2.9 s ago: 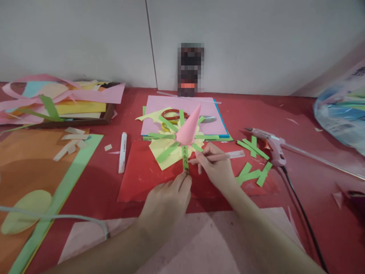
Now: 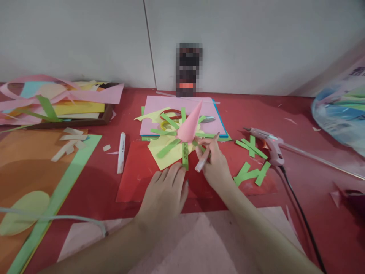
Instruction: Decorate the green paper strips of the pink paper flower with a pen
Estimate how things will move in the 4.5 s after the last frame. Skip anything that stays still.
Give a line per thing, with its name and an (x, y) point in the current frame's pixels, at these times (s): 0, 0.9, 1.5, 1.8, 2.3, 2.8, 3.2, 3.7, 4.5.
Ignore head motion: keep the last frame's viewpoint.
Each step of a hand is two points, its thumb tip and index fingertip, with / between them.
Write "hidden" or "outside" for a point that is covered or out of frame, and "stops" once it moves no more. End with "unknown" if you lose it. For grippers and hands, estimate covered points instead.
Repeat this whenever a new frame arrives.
pink pen: (207, 153) (218, 152) (218, 157) (215, 157) (216, 157) (216, 157) (219, 154) (220, 158) (218, 159)
left hand: (184, 180)/(186, 171) (187, 183)/(191, 173) (184, 185)/(190, 175) (183, 185)/(190, 176) (183, 185)/(190, 176) (184, 186)/(190, 177) (185, 187)/(192, 178) (182, 187)/(188, 182) (189, 182)/(189, 166)
right hand: (199, 150)/(199, 146) (210, 144)/(208, 141) (196, 149)/(205, 160) (195, 149)/(203, 161) (196, 150)/(203, 161) (195, 150)/(204, 161) (203, 144)/(206, 157) (199, 148)/(203, 160) (206, 145)/(204, 148)

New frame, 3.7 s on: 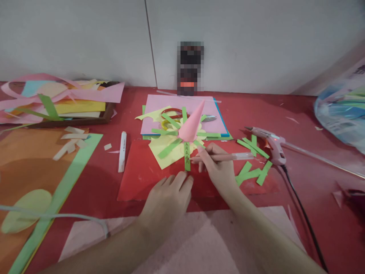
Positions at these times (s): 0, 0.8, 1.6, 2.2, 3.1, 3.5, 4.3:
pink pen: (221, 158) (219, 159) (213, 158) (227, 158) (219, 158) stops
left hand: (182, 187)/(189, 182) (190, 182)/(189, 165) (190, 181)/(190, 168) (187, 188)/(189, 175) (195, 196)/(189, 175) stops
right hand: (200, 147)/(204, 160) (207, 145)/(204, 147) (203, 147)/(201, 149) (215, 140)/(204, 141) (195, 151)/(205, 165) (194, 151)/(205, 165) (198, 151)/(205, 165)

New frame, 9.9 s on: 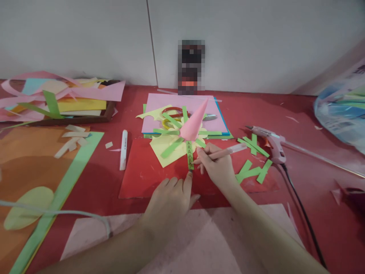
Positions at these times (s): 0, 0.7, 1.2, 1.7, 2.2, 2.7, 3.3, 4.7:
right hand: (198, 148)/(205, 162) (197, 148)/(205, 161) (198, 149)/(207, 162) (199, 149)/(206, 162) (197, 150)/(206, 162) (199, 149)/(206, 161) (203, 146)/(209, 159) (217, 145)/(220, 138)

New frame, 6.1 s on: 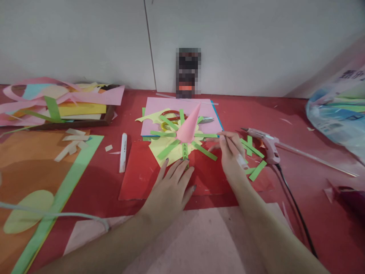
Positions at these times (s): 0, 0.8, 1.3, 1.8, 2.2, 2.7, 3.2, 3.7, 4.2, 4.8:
pink pen: (234, 150) (218, 147) (222, 145) (223, 147) (224, 150) (224, 152) (204, 168) (203, 165) (230, 156) (211, 152)
left hand: (193, 184)/(194, 168) (193, 184)/(194, 169) (193, 184)/(195, 168) (196, 185)/(197, 168) (188, 176)/(185, 158) (186, 173)/(181, 155) (185, 174)/(181, 156) (187, 176)/(184, 158) (196, 188)/(196, 167) (196, 188)/(196, 169)
right hand: (223, 136)/(220, 137) (213, 145)/(217, 138) (214, 142)/(220, 132) (218, 141)/(220, 136) (220, 143)/(221, 140) (219, 144)/(218, 143) (193, 158)/(188, 154) (193, 155)/(190, 152) (212, 142)/(205, 144) (197, 150)/(199, 146)

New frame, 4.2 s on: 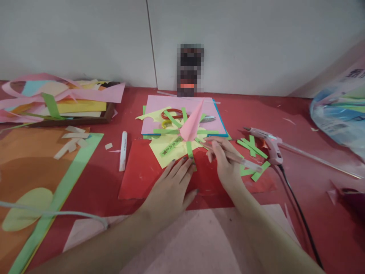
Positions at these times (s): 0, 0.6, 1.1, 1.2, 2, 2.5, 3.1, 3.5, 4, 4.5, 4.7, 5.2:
pink pen: (232, 156) (212, 151) (207, 152) (205, 151) (206, 150) (207, 150) (212, 149) (214, 147) (218, 148) (214, 154) (210, 159) (208, 162)
left hand: (197, 188)/(197, 167) (197, 188)/(197, 169) (197, 188)/(196, 169) (196, 188)/(195, 169) (196, 188)/(195, 169) (197, 189)/(195, 169) (197, 188)/(196, 169) (197, 189)/(196, 169) (196, 188)/(197, 169) (192, 179)/(195, 169) (184, 169)/(185, 165) (185, 169)/(187, 174)
right hand: (214, 141)/(207, 144) (198, 149)/(201, 146) (196, 153)/(197, 152) (197, 152)/(198, 152) (200, 152)/(199, 152) (201, 151)/(201, 152) (202, 149)/(208, 150) (202, 147)/(210, 147) (208, 148)/(215, 147) (201, 153)/(212, 152) (197, 159)/(208, 157) (194, 162)/(204, 160)

